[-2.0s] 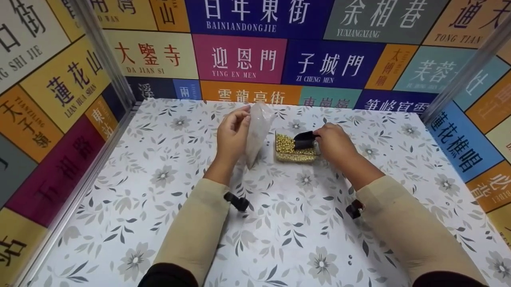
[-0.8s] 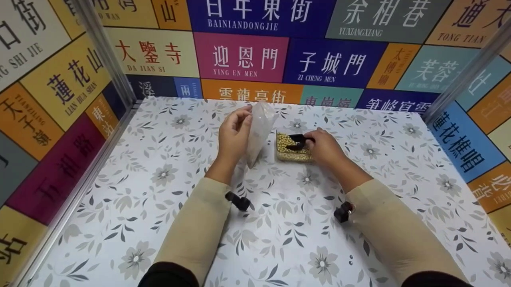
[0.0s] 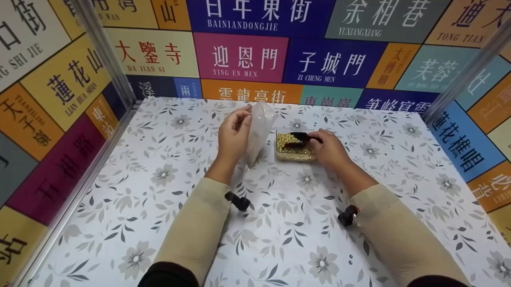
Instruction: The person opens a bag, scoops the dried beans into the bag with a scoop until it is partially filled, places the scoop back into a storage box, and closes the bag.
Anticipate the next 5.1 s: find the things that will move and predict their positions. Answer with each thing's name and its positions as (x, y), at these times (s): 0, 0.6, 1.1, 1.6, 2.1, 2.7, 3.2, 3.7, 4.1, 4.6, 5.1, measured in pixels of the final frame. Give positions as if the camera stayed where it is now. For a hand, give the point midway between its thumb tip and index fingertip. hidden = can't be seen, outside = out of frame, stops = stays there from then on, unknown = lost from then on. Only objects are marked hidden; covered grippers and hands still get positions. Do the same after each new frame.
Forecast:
black plastic scoop: (298, 140) (302, 134) (305, 117) (289, 105) (284, 101) (303, 106) (312, 133) (313, 143) (310, 146) (305, 146) (301, 145)
right hand: (315, 134) (322, 131) (326, 115) (311, 99) (304, 95) (324, 101) (332, 127) (330, 135) (325, 137) (319, 139) (313, 139)

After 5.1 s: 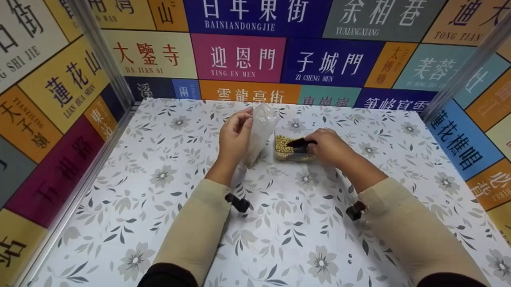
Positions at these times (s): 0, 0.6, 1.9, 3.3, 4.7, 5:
black plastic scoop: (299, 145) (294, 145) (290, 143) (300, 117) (283, 104) (296, 106)
right hand: (311, 139) (306, 141) (305, 138) (320, 113) (302, 97) (317, 101)

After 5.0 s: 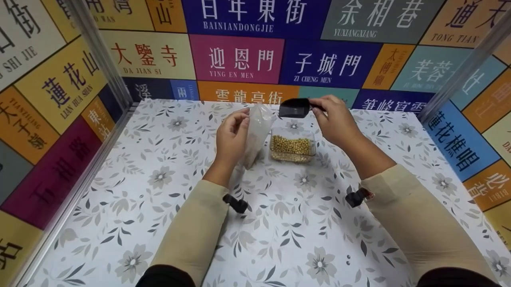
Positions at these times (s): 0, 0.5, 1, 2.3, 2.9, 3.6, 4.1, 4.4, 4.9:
black plastic scoop: (295, 108) (305, 128) (304, 137) (289, 140) (286, 139) (293, 133) (299, 124) (299, 114) (285, 108)
right hand: (315, 102) (323, 121) (318, 129) (302, 132) (302, 131) (312, 128) (319, 121) (320, 112) (307, 102)

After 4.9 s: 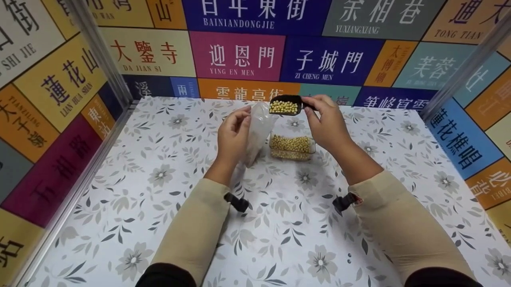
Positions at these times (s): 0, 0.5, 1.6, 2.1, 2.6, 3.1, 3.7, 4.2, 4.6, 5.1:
black plastic scoop: (286, 105) (279, 106) (300, 119) (305, 138) (304, 145) (300, 145) (292, 144) (289, 144) stops
right hand: (308, 99) (299, 97) (321, 113) (323, 130) (319, 135) (314, 137) (305, 138) stops

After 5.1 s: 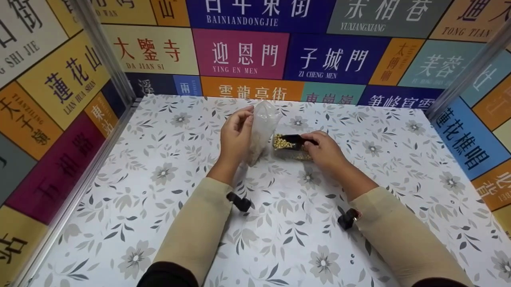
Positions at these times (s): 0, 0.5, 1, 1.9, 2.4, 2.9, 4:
black plastic scoop: (291, 142) (298, 137) (304, 117) (282, 105) (287, 105) (304, 110) (304, 137)
right hand: (308, 136) (318, 133) (325, 113) (302, 97) (307, 97) (324, 105) (319, 128)

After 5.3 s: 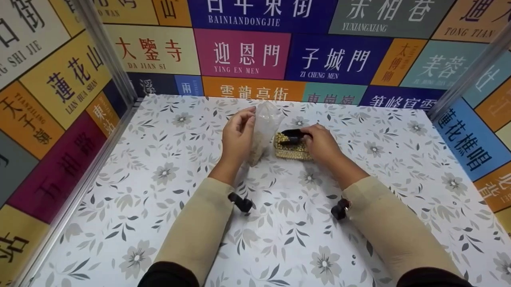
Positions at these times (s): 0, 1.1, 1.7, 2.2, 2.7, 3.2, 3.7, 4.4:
black plastic scoop: (291, 137) (300, 130) (305, 112) (291, 106) (286, 105) (289, 106) (307, 116) (310, 143)
right hand: (307, 130) (320, 126) (327, 108) (312, 99) (306, 98) (309, 99) (327, 110) (326, 134)

